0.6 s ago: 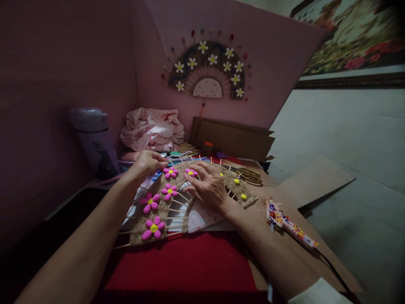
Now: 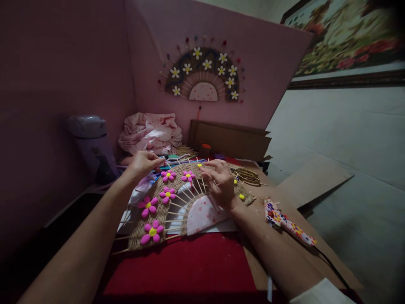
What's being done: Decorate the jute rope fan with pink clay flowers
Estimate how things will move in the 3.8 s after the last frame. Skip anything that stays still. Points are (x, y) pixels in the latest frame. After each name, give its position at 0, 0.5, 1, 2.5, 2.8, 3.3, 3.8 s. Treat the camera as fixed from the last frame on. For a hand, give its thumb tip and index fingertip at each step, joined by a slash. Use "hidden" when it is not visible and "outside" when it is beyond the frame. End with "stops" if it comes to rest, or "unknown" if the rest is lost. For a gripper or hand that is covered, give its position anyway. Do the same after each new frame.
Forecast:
left hand: (168, 162)/(162, 164) (169, 175)/(161, 173) (173, 179)/(164, 180) (219, 227)/(231, 210) (216, 221)/(229, 206) (210, 221)/(222, 202) (206, 224)/(221, 199)
right hand: (202, 174)/(199, 169) (184, 201)/(185, 190) (178, 214)/(182, 200) (233, 158)/(231, 169) stops

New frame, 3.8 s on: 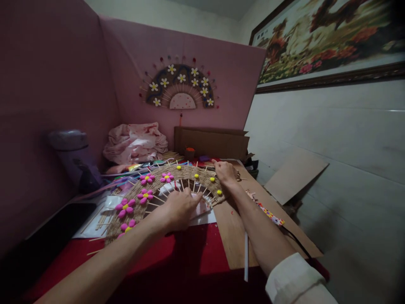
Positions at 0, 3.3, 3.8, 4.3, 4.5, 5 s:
jute rope fan with clay flowers: (166, 192) (150, 181) (154, 191) (150, 188) (149, 189) (153, 188)
left hand: (186, 219)/(200, 196) (164, 212)/(187, 186) (173, 217)/(186, 198) (172, 209)/(181, 192) (171, 209)/(180, 192) (172, 211)/(183, 196)

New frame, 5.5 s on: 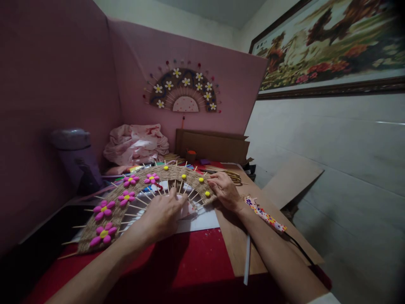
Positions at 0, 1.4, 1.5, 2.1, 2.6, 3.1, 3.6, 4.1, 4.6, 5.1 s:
lump of pink clay: hidden hidden hidden (178, 191) (180, 189) (178, 189) (178, 188) (176, 190) (175, 191) (163, 184)
left hand: (173, 217)/(187, 198) (182, 179)/(183, 175) (183, 182)/(186, 178) (185, 184)/(186, 187) (187, 188)/(186, 187) (186, 188)/(186, 188) (184, 186)/(180, 187) (183, 186)/(180, 186) (185, 188)/(182, 187) (175, 181)/(175, 177)
right hand: (210, 182)/(206, 182) (178, 194)/(177, 188) (179, 197)/(179, 193) (183, 194)/(182, 195) (184, 194)/(183, 190) (185, 194)/(182, 194) (183, 194)/(182, 191) (185, 193)/(181, 194) (185, 194)/(181, 194) (188, 187)/(187, 187)

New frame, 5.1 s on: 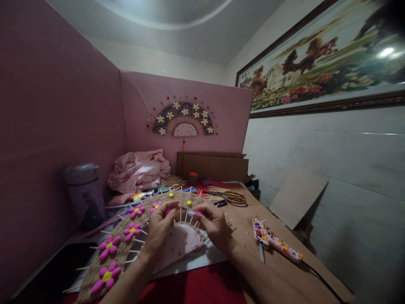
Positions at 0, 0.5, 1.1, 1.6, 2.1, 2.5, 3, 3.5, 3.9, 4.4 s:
lump of pink clay: (170, 213) (187, 229) hidden hidden (175, 221) (180, 230) (182, 234) stops
left hand: (182, 209)/(181, 204) (195, 215)/(194, 227) (193, 214)/(190, 223) (194, 215)/(193, 217) (182, 209)/(185, 207) (191, 211)/(193, 220) (194, 214)/(195, 224) (194, 213)/(193, 228) (192, 211)/(191, 225) (196, 214)/(192, 225)

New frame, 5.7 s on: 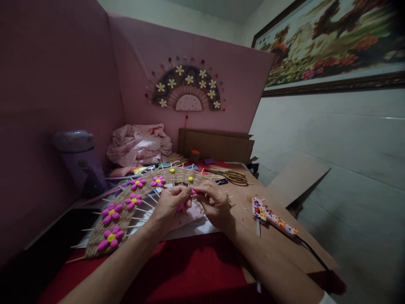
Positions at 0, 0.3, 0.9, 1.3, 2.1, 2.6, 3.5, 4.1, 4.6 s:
left hand: (194, 187)/(191, 198) (194, 187)/(191, 200) (191, 189)/(191, 185) (194, 188)/(191, 199) (196, 189)/(192, 199) (196, 189)/(193, 199) (189, 194)/(191, 187) (194, 188)/(193, 191) (196, 188)/(186, 203)

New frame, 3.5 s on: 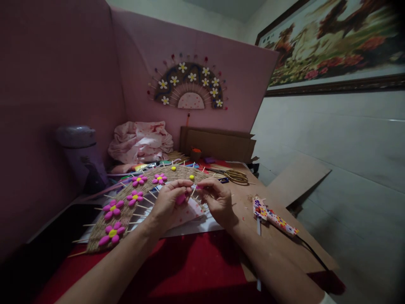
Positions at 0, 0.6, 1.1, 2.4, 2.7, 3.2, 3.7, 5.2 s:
left hand: (191, 191)/(192, 184) (195, 185)/(194, 189) (198, 185)/(187, 200) (198, 188)/(191, 197) (198, 187)/(191, 197) (196, 186)/(193, 194) stops

